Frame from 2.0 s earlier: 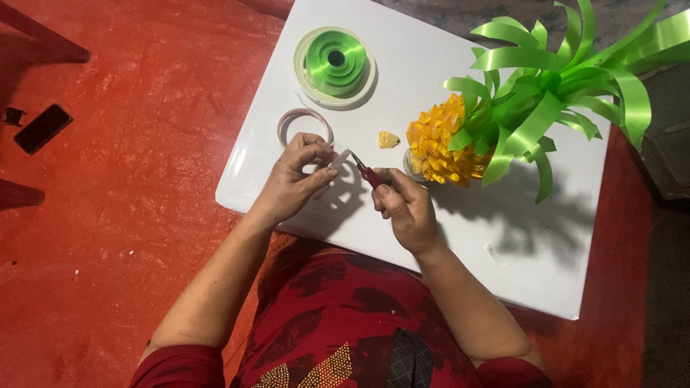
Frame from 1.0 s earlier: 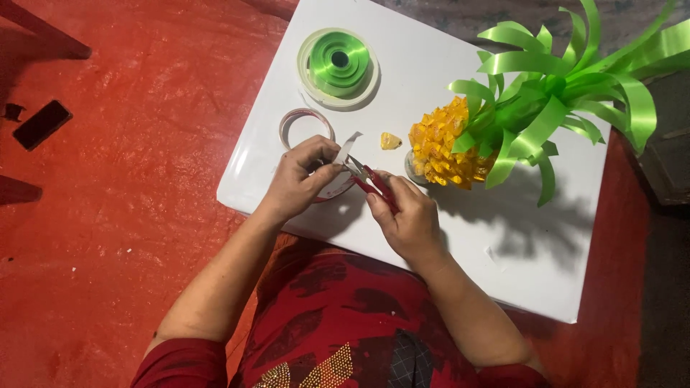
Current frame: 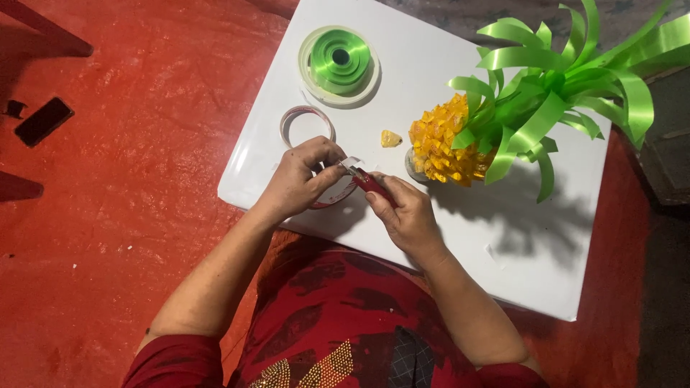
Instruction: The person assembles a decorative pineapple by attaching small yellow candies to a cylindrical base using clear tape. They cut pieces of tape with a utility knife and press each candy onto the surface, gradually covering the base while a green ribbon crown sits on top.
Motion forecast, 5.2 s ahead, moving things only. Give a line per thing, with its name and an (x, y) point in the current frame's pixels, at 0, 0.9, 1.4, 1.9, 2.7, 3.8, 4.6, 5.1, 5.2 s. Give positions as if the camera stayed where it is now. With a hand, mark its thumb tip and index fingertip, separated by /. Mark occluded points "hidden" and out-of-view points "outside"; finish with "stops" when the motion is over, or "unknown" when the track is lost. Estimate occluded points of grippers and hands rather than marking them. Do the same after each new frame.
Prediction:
red thread snips: (369, 182) (366, 175) (366, 175) (363, 187) (355, 189) (331, 159) stops
thin tape roll: (333, 184) (343, 163) (335, 169) hidden hidden (333, 169) stops
small white tape strip: (349, 163) (344, 160) (352, 160) (351, 166) (343, 157) (357, 148) (376, 177) stops
left hand: (344, 167)/(339, 171) (349, 174)/(345, 149) (349, 171)/(347, 158) (348, 167)/(343, 163) (338, 168)/(342, 164) (272, 166)/(359, 139) (377, 269)/(381, 165) (369, 264)/(381, 168) (362, 261)/(380, 170)
right hand: (364, 193)/(367, 184) (366, 185)/(369, 181) (365, 189)/(369, 176) (356, 195)/(361, 181) (348, 197)/(354, 184) (360, 188)/(370, 174) (385, 173)/(386, 182) stops

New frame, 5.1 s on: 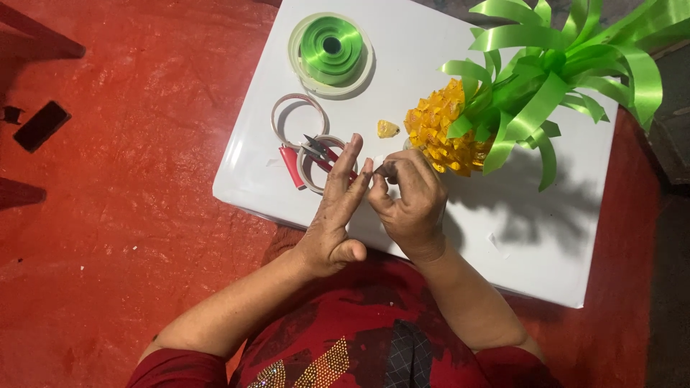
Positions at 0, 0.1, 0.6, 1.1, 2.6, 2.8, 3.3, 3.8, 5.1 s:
small white tape strip: (370, 172) (370, 172) (377, 164) (377, 174) (371, 182) (375, 181) (374, 185) (376, 202) hidden
left hand: (364, 262)/(373, 162) (356, 259)/(373, 164) (317, 223)/(372, 162) (309, 161)/(368, 166) (370, 192)/(369, 186) (368, 191)/(370, 185) (369, 189)/(370, 188) (372, 201)/(370, 204) (448, 168)/(426, 125)
right hand: (380, 169)/(383, 179) (379, 169)/(383, 180) (379, 170)/(382, 180) (383, 177)/(384, 184) (377, 197)/(374, 180) (382, 194)/(381, 175) (380, 194)/(377, 181) (382, 208)/(384, 198) (492, 212)/(497, 209)

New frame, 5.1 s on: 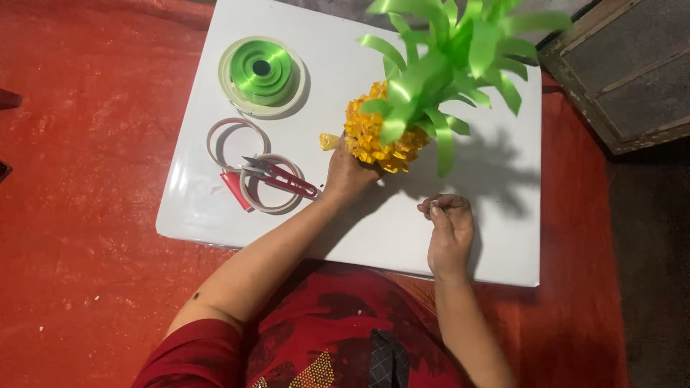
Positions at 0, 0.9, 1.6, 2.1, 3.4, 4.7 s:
candy pineapple with green ribbon crown: (386, 127) (387, 92) (384, 97) (380, 97) (370, 100) (360, 90)
left hand: (391, 171)/(365, 133) (383, 152)/(370, 130) (382, 144)/(370, 124) (379, 138)/(370, 127) (364, 131)/(366, 114) (379, 143)/(353, 133)
right hand: (436, 207)/(441, 204) (393, 142)/(407, 141) (396, 137)/(416, 132) (390, 138)/(412, 128) (393, 133)/(413, 126) (384, 126)/(389, 132)

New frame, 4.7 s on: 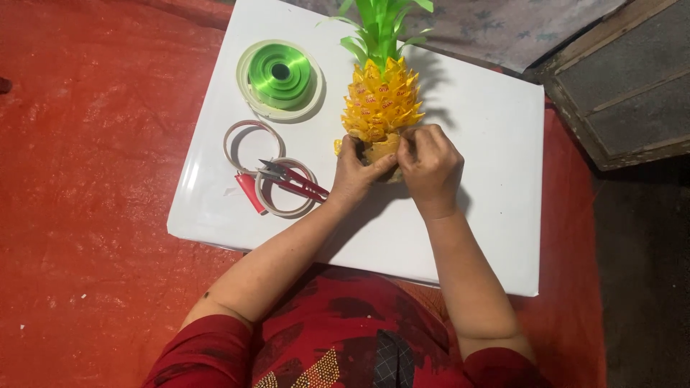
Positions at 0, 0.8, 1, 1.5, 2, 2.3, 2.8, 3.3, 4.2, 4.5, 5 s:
left hand: (398, 153)/(369, 141) (398, 159)/(365, 140) stops
right hand: (404, 137)/(409, 143) (407, 142)/(414, 144) (407, 143)/(412, 146) (408, 142)/(415, 146) (408, 144)/(414, 150) (410, 145)/(418, 148) (408, 143)/(413, 148) (412, 149)/(420, 153) (410, 149)/(417, 156) (412, 149)/(417, 155) (419, 144)/(419, 149)

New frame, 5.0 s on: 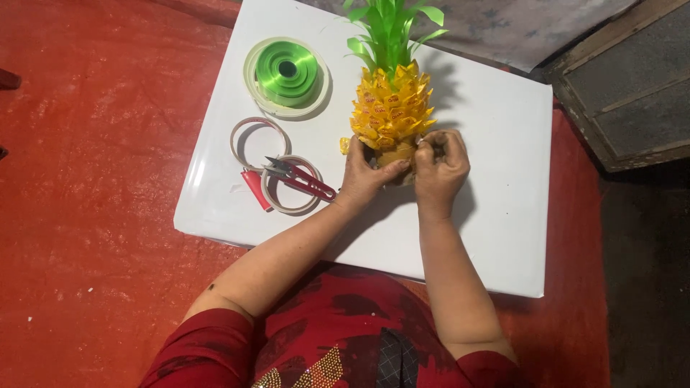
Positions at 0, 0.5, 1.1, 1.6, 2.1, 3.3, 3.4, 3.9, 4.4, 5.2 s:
candy pineapple with green ribbon crown: (392, 106) (393, 103) (407, 103) (418, 107) (418, 111) (420, 113) (416, 109) (421, 113) (422, 76) (370, 80)
small white tape strip: (422, 141) (426, 138) (448, 156) hidden hidden hidden hidden hidden hidden hidden
yellow wrapped candy: (345, 144) (345, 144) (345, 144) (345, 144) (345, 144) (345, 144) (345, 144) (345, 144) (345, 144) (420, 137)
left hand: (407, 161)/(377, 138) (399, 155)/(390, 139) (393, 153)/(405, 153) (404, 164)/(405, 164) (403, 166)/(403, 161) (391, 173)/(422, 158) (388, 170)/(421, 156) (408, 176)/(422, 153) (410, 145)/(413, 93) (381, 135)/(367, 113)
right hand: (425, 143)/(425, 147) (431, 143)/(436, 144) (457, 166)/(466, 168) (447, 189)/(431, 163) (447, 168)/(427, 146) (446, 179)/(472, 156) (437, 179)/(447, 148) (417, 185)/(441, 148) (422, 152)/(492, 113) (432, 139)/(434, 130)

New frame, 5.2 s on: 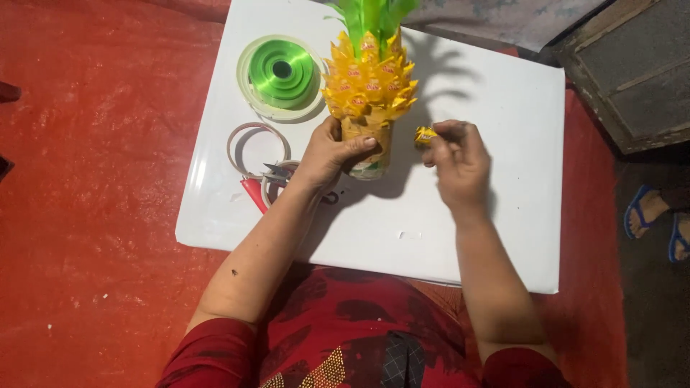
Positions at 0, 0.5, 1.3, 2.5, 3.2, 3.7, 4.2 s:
candy pineapple with green ribbon crown: (369, 80) (385, 97) (387, 96) (380, 89) (391, 98) (389, 100) (292, 63)
yellow wrapped candy: (425, 136) (401, 134) (383, 145) (363, 132) (372, 144) hidden hidden
left hand: (383, 138)/(367, 114) (392, 155)/(373, 128) (387, 159)/(372, 132) (367, 144)/(364, 112) (382, 154)/(374, 117) (382, 172)/(379, 118) (317, 140)/(304, 103)
right hand: (437, 139)/(438, 130) (406, 135)/(413, 123) (391, 142)/(395, 134) (400, 146)/(442, 116) (367, 172)/(456, 121) (366, 173)/(469, 124) (398, 143)/(407, 119)

